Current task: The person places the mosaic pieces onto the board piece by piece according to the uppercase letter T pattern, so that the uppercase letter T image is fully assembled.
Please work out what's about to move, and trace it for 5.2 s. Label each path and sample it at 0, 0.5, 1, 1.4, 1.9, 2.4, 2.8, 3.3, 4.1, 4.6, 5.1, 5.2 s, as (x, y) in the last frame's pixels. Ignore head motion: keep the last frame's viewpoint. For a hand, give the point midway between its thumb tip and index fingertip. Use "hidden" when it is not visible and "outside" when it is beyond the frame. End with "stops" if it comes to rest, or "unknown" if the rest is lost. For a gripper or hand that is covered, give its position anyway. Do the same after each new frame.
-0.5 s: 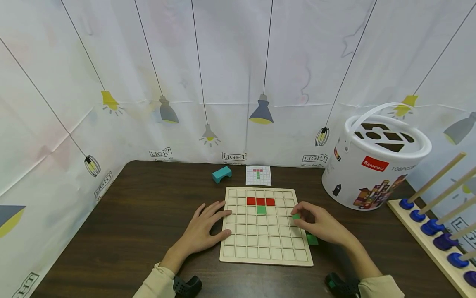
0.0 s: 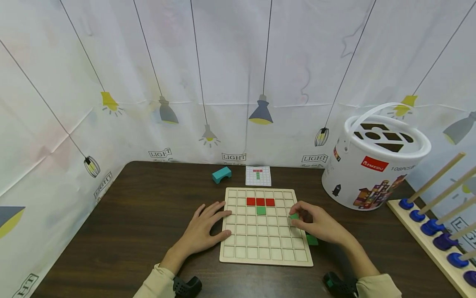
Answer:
green square mosaic tile: (293, 217) (290, 219) (284, 220) (276, 218) (265, 218) (263, 220) stops
right hand: (297, 216) (293, 217) (289, 214) (283, 213) (274, 214) (272, 215) (271, 216) (271, 215) (297, 215) (308, 219) (314, 231) (314, 234)

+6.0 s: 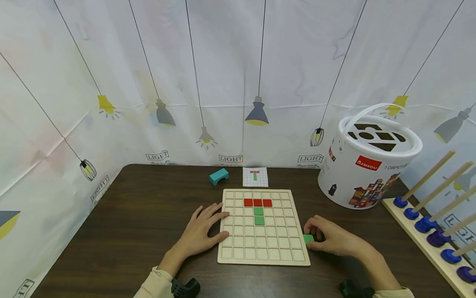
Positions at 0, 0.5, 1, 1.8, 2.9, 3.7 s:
green square mosaic tile: (308, 238) (311, 235) (311, 228) (295, 222) (274, 225) (266, 226)
right hand: (311, 236) (313, 233) (313, 227) (299, 217) (281, 220) (275, 220)

